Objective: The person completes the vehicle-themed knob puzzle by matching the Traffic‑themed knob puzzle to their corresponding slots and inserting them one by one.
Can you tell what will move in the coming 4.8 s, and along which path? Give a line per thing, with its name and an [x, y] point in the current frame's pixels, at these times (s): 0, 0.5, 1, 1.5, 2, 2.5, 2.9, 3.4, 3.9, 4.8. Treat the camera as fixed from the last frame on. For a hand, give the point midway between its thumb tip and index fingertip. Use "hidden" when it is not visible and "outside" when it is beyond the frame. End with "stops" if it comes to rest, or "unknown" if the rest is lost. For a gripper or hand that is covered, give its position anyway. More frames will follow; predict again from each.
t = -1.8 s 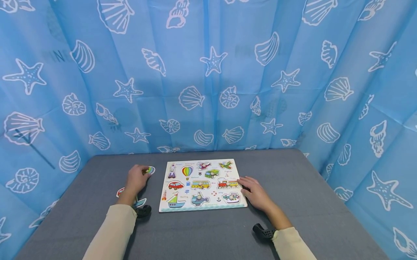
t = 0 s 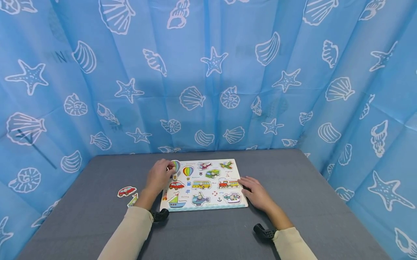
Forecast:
rainbow hot-air balloon puzzle piece: [175, 167] [184, 167] [187, 169] stops
left hand: [179, 169] [188, 169] [191, 170] [193, 172] [193, 173] [190, 174] [185, 176] [177, 182] [162, 186] [138, 186]

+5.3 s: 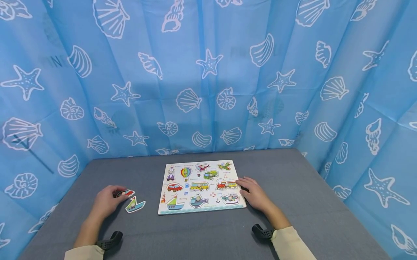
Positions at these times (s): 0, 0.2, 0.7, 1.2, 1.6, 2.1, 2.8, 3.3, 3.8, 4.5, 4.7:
red car puzzle piece: [126, 194] [126, 194] [127, 194] [133, 187] [142, 188] [154, 191] [169, 191] [174, 187] stops
left hand: [130, 195] [128, 195] [128, 194] [135, 188] [146, 187] [157, 189] [173, 189] [178, 187] [179, 186] [175, 186] [171, 186]

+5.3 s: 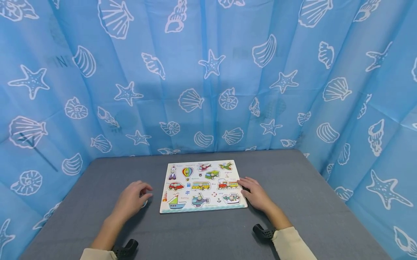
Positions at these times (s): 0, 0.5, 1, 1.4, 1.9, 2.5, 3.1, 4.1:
sailboat puzzle piece: [142, 204] [142, 204] [138, 205] [138, 203] [150, 197] [170, 199] [177, 203] [177, 203]
left hand: [156, 193] [145, 202] [142, 206] [142, 204] [153, 198] [172, 198] [179, 201] [180, 204]

